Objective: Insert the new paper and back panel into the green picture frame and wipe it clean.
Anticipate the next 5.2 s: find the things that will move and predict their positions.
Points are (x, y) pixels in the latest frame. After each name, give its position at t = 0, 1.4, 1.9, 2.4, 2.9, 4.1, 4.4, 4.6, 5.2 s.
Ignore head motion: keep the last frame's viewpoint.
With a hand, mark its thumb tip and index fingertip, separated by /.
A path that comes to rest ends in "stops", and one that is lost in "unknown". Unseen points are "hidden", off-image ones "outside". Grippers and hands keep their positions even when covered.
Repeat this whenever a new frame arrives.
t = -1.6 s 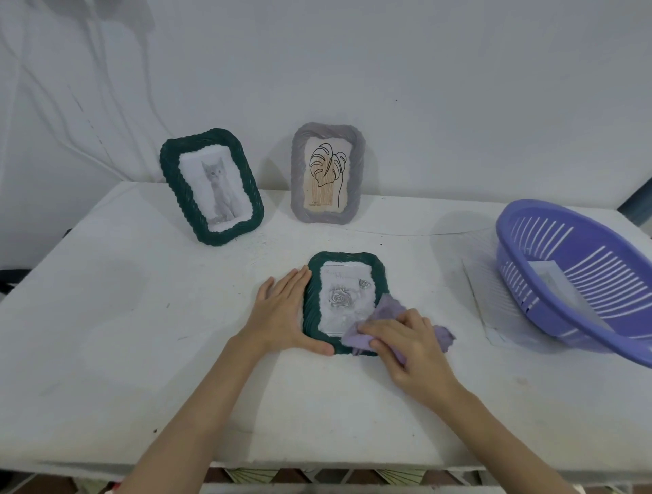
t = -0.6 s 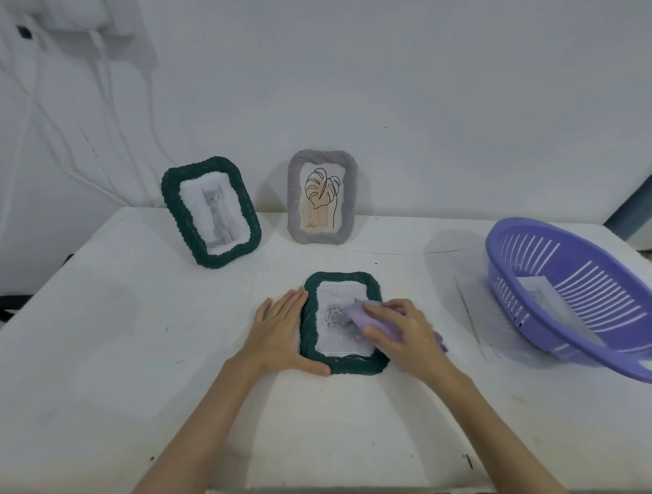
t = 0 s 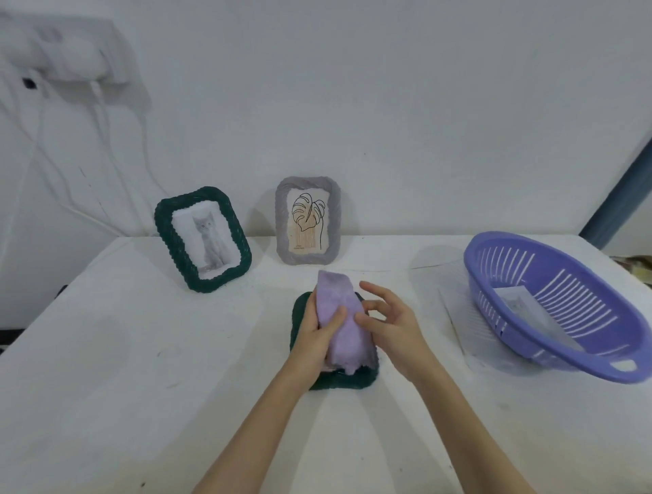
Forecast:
green picture frame with rose print: (334, 343) (365, 287) (395, 257) (406, 225) (408, 228) (411, 232) stops
purple cloth: (343, 322) (225, 339) stops
purple plastic basket: (555, 306) (555, 306) (555, 306) (555, 306) (555, 306) (555, 306) (545, 306) (554, 302) (568, 292)
paper sheet with rose print: (475, 326) (475, 326) (475, 326) (475, 326) (475, 326) (475, 326) (475, 326) (485, 329) (498, 313)
left hand: (352, 305)/(331, 282) (344, 292)/(329, 245) (381, 279)/(367, 212) (388, 243)/(388, 187) (390, 248)/(385, 194) (450, 307)/(445, 275) (484, 336)/(452, 278) (484, 337)/(454, 279) (479, 331)/(486, 279)
right hand: (354, 317)/(358, 286) (389, 297)/(425, 239) (397, 258)/(440, 198) (412, 225)/(438, 189) (410, 236)/(458, 195) (554, 293)/(580, 261) (619, 336)/(624, 317) (631, 330)/(640, 311) (631, 321)/outside

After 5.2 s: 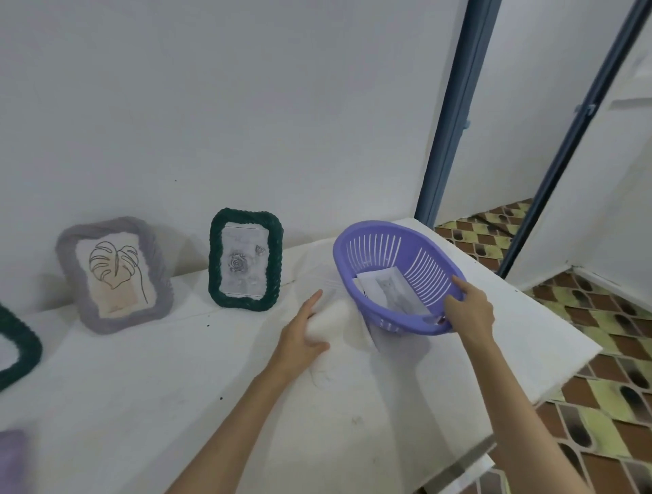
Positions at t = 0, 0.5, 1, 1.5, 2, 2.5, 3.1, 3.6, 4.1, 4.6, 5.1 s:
purple cloth: (10, 463) (10, 463) (10, 463) (10, 463) (10, 463) (10, 463) (10, 463) (10, 463) (10, 463) outside outside
purple plastic basket: (399, 278) (399, 281) (399, 281) (399, 281) (399, 281) (399, 281) (399, 281) (394, 284) (375, 282) stops
paper sheet with rose print: (336, 324) (298, 316) (278, 302) (270, 310) (262, 322) (390, 242) (396, 297) (390, 299) (390, 299) (390, 299) hidden
left hand: (328, 345)/(323, 291) (294, 329)/(285, 276) (260, 328)/(269, 295) (257, 334)/(218, 288) (258, 334)/(256, 306) (362, 260)/(372, 224) (377, 292)/(375, 278) (353, 289)/(331, 261) (232, 305)/(226, 290) outside outside
right hand: (442, 294)/(457, 278) (321, 298)/(344, 247) (303, 323)/(293, 317) (294, 303)/(310, 267) (291, 313)/(289, 270) (407, 245)/(395, 222) (406, 287)/(392, 272) (435, 276)/(431, 249) (324, 275)/(315, 258) outside/(32, 453) (11, 489)/(20, 462)

